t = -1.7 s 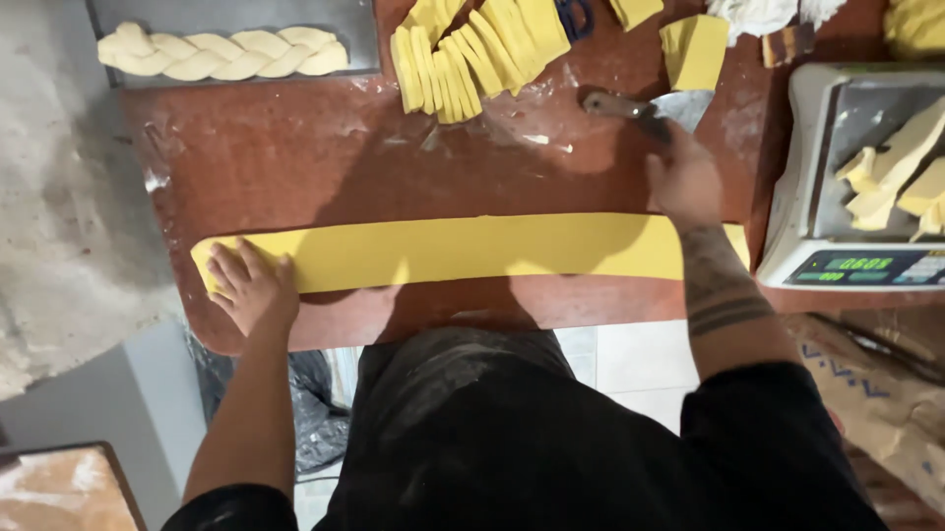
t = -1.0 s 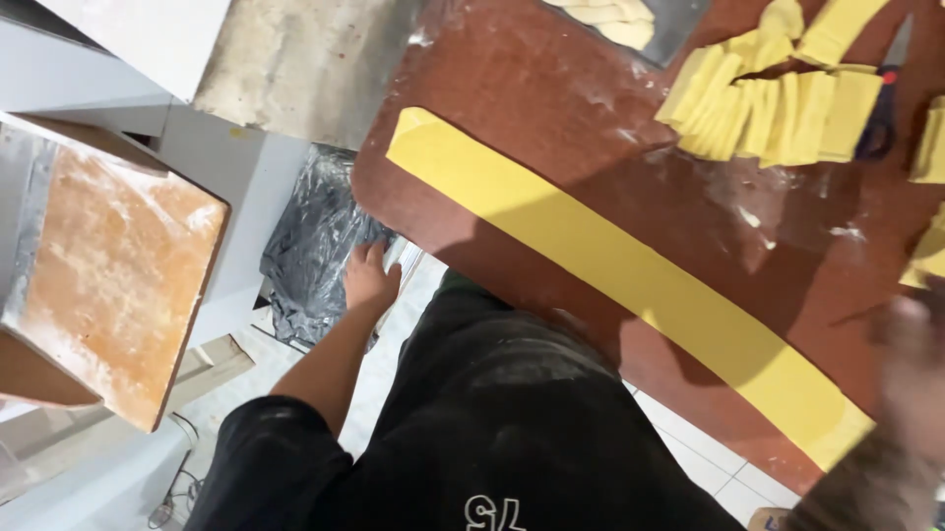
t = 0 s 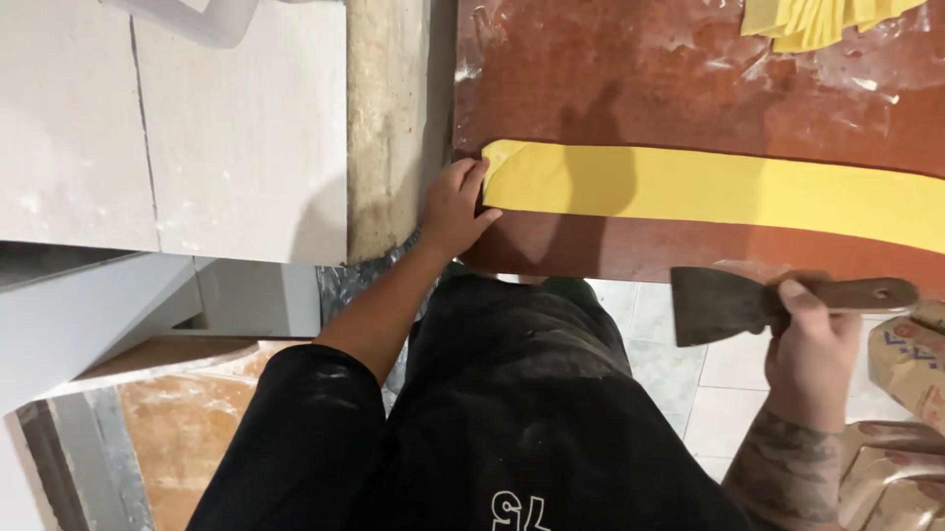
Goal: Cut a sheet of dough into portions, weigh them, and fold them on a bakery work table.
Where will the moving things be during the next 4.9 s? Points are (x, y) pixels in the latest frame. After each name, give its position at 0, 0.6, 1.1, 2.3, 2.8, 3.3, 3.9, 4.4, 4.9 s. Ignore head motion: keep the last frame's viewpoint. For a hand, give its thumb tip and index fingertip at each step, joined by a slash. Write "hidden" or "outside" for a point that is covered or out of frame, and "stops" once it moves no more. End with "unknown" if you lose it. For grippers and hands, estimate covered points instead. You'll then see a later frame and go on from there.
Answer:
metal dough scraper with wooden handle: (780, 301) (721, 310) (761, 301) (647, 286) (514, 197) (503, 169) (497, 172) (498, 175) (498, 180)
left hand: (497, 212)/(484, 161) (476, 208)/(480, 164) (499, 194)/(480, 183) (481, 203)/(480, 187) (465, 235)/(472, 235) (471, 240)/(477, 241) stops
right hand: (790, 290)/(785, 286) (722, 295)/(726, 290) (750, 286)/(747, 289) (636, 274)/(636, 280) (504, 205)/(524, 195) (496, 175)/(517, 170) (492, 179)/(513, 174) stops

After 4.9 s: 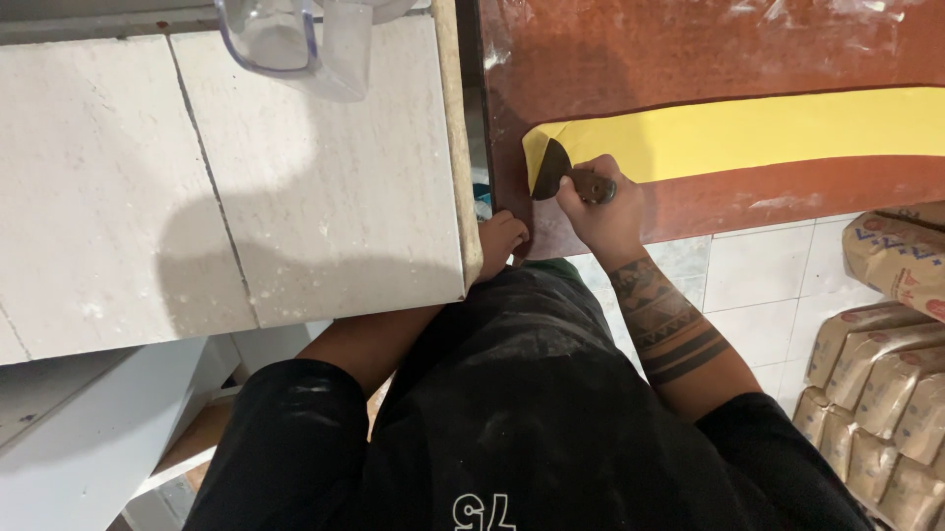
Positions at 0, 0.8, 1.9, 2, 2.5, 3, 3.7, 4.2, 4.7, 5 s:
metal dough scraper with wooden handle: (571, 177) (566, 177) (562, 176) (560, 173) (572, 170) (585, 153) (573, 151) (637, 139) (679, 242) (697, 254)
narrow yellow dough offcut: hidden hidden hidden hidden (535, 149) (535, 149) (535, 149) (544, 144) (549, 142) (487, 169)
left hand: (524, 237)/(525, 235) (524, 236)/(522, 235) (526, 239)/(525, 234) (526, 239)/(523, 235) (525, 237)/(525, 235) (524, 240)/(525, 236) (528, 238)/(526, 234) (532, 188)/(531, 185) (556, 158)/(542, 150) (497, 178)/(484, 176)
right hand: (561, 183)/(580, 174) (553, 181)/(577, 173) (552, 170)/(552, 160) (548, 170)/(549, 161) (562, 165)/(563, 156) (577, 147)/(576, 142) (571, 142)/(569, 137) (640, 125)/(635, 125) (677, 234)/(673, 231) (698, 243)/(692, 240)

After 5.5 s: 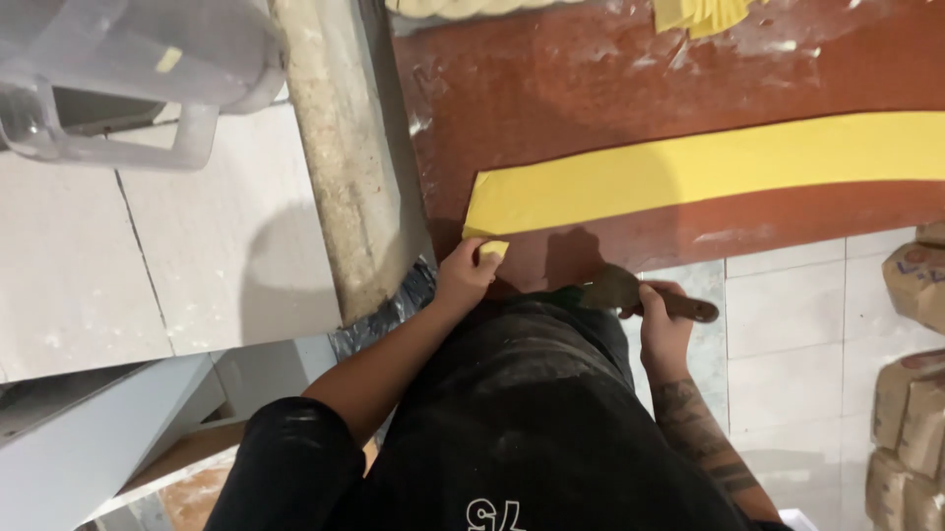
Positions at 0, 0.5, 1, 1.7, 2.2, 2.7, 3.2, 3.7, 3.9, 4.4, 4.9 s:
metal dough scraper with wooden handle: (644, 296) (751, 250) (818, 217) (631, 220) (516, 197) (502, 193) (497, 180) (493, 172) (496, 180) (500, 194) (497, 200)
narrow yellow dough offcut: (493, 249) (605, 134) (607, 61) stops
left hand: (494, 251)/(488, 243) (610, 140)/(598, 123) (554, 81)/(532, 81) (481, 227)/(465, 225) (486, 247)/(463, 205) (477, 235)/(460, 201) (470, 220)/(470, 188) (461, 237)/(454, 191) (471, 228)/(476, 189) (470, 220)/(472, 188) (474, 218)/(471, 184)
right hand: (645, 288)/(640, 284) (748, 242)/(741, 237) (815, 205)/(812, 202) (616, 224)/(617, 205) (507, 198)/(505, 186) (487, 188)/(492, 176) (484, 175)/(505, 182) (488, 171)/(511, 179) (482, 174)/(506, 182) (486, 192)/(489, 182) (491, 203)/(492, 192)

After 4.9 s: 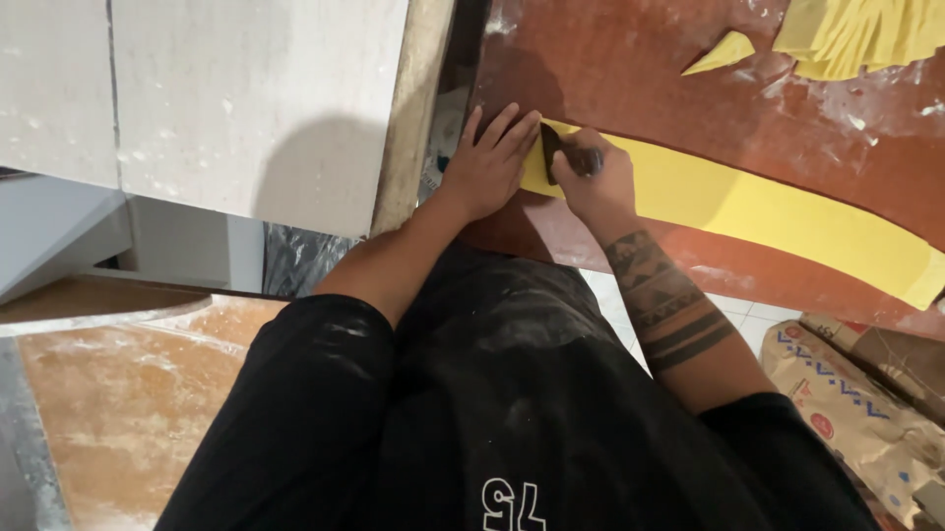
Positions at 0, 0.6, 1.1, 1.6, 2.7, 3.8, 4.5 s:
metal dough scraper with wooden handle: (567, 156) (569, 165) (565, 189) (577, 230) (646, 265) (656, 273) (664, 278)
triangular yellow dough piece: hidden hidden (534, 168) (534, 168) (532, 165) (601, 174) (583, 155)
left hand: (522, 162)/(538, 124) (518, 166)/(541, 115) (518, 168)/(540, 115) (517, 165)/(544, 118) (538, 140)/(533, 129) (606, 141)/(601, 127) (562, 135)/(577, 112)
right hand: (560, 158)/(564, 145) (564, 166)/(563, 155) (558, 194)/(564, 180) (568, 235)/(572, 217) (632, 260)/(641, 250) (644, 268)/(653, 257) (659, 276)/(664, 265)

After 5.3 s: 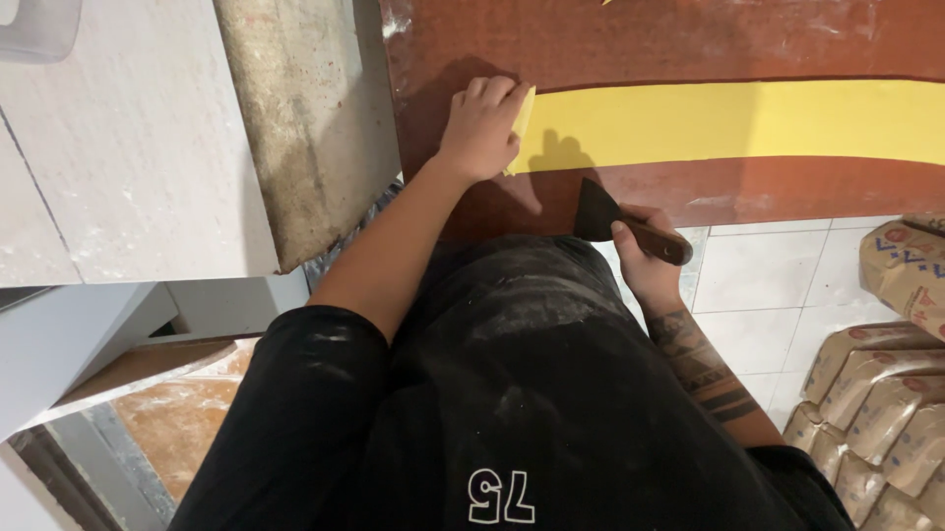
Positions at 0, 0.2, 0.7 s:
left hand: (509, 132)/(528, 84) (502, 137)/(524, 91) (505, 168)/(519, 109)

